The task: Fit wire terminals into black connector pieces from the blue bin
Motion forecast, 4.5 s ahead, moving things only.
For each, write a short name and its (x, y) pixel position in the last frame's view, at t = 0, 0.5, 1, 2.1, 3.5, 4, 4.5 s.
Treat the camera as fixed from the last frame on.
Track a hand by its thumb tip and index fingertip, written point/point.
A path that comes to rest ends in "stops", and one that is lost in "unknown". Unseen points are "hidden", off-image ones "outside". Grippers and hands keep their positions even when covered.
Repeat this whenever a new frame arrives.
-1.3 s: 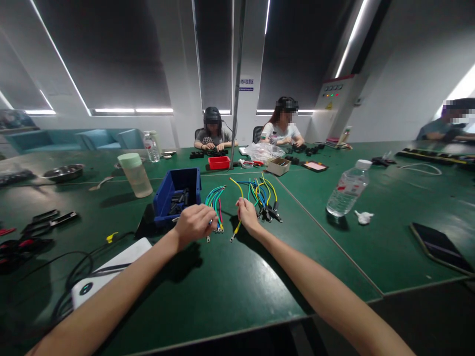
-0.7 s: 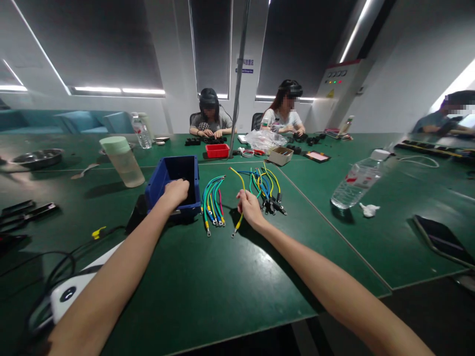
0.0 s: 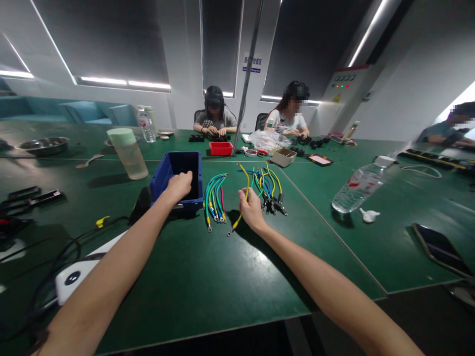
black connector sleeve: hidden (191, 165) hidden (221, 222) (213, 204) (211, 209) (209, 209)
left hand: (187, 183)/(190, 178) (194, 169)/(192, 164) unknown
right hand: (241, 192)/(240, 196) (243, 191)/(241, 196) (244, 191)/(242, 196) (247, 190)/(247, 195) (225, 204)/(226, 208) stops

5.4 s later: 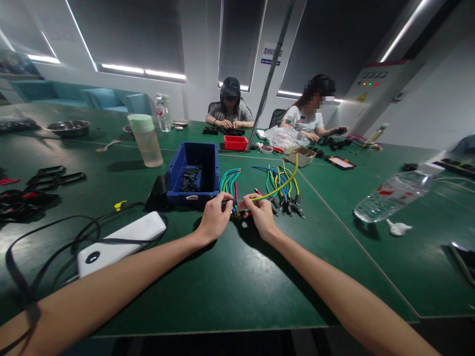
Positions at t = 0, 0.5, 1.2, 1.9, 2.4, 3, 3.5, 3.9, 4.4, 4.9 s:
yellow-green wire with ring terminal: (278, 190) (276, 189) (270, 191) (272, 187) (272, 186) (271, 185) (274, 186) (272, 186) (269, 188) (268, 189)

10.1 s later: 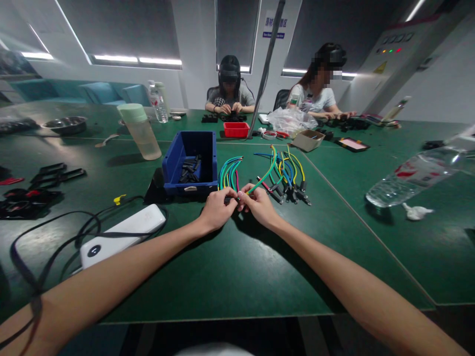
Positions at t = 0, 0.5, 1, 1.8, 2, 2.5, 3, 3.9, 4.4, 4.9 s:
yellow-green wire with ring terminal: (267, 174) (270, 175) (268, 178) (266, 180) (266, 179) (270, 179) (271, 176) (276, 179) stops
black connector sleeve: (230, 199) (232, 197) (231, 195) (231, 195) (228, 194) (228, 192) (226, 191) (228, 190) (233, 186) (233, 189)
left hand: (234, 199)/(239, 201) (236, 200)/(240, 197) (235, 197)/(238, 193) (237, 198)/(241, 194) (236, 196)/(237, 190) (238, 194)/(235, 190) (235, 193)/(231, 188) (236, 192)/(234, 186) (232, 189)/(235, 188) (234, 191)/(236, 189)
right hand: (239, 193)/(240, 197) (241, 190)/(242, 194) (241, 189)/(244, 192) (244, 187)/(244, 191) (243, 187)/(246, 191) (240, 193)/(242, 192) (243, 189)/(247, 190) (242, 189)/(245, 191) (243, 189)/(247, 189) (246, 186)/(247, 190)

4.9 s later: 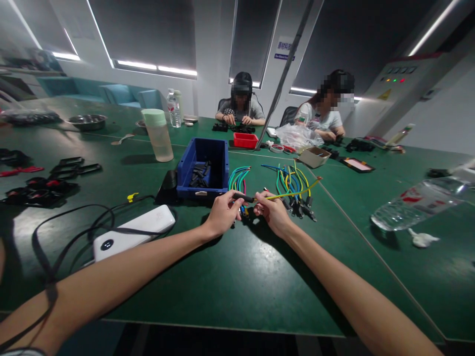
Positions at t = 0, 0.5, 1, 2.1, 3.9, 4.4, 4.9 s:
yellow-green wire with ring terminal: (288, 195) (287, 194) (285, 193) (279, 186) (318, 171) (316, 180) (309, 184)
black connector sleeve: (243, 197) (242, 197) (242, 198) (250, 199) (300, 196) (305, 201) (303, 204)
left hand: (244, 200)/(246, 198) (243, 198)/(245, 197) (243, 201)/(245, 200) (243, 202)/(247, 199) (250, 222)/(255, 211) (249, 219)/(253, 214) (249, 219)/(254, 216)
right hand: (256, 196)/(257, 200) (257, 194)/(257, 199) (256, 195)/(254, 201) (264, 189)/(261, 196) (304, 180)/(305, 179) (310, 188)/(312, 183) (303, 193)/(305, 192)

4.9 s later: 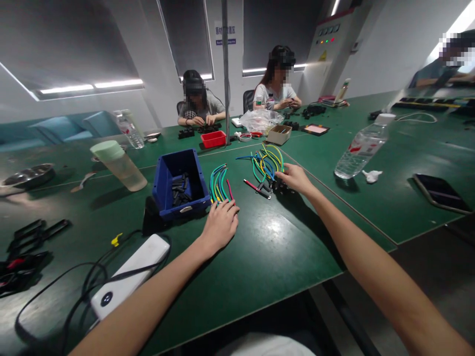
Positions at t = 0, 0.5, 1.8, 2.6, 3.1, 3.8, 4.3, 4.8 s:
right hand: (276, 173)/(279, 172) (274, 177)/(276, 170) (243, 206)/(240, 197) (231, 195)/(233, 188) (236, 195)/(234, 192) (227, 196)/(226, 191) (229, 191)/(234, 195) (236, 184)/(237, 184)

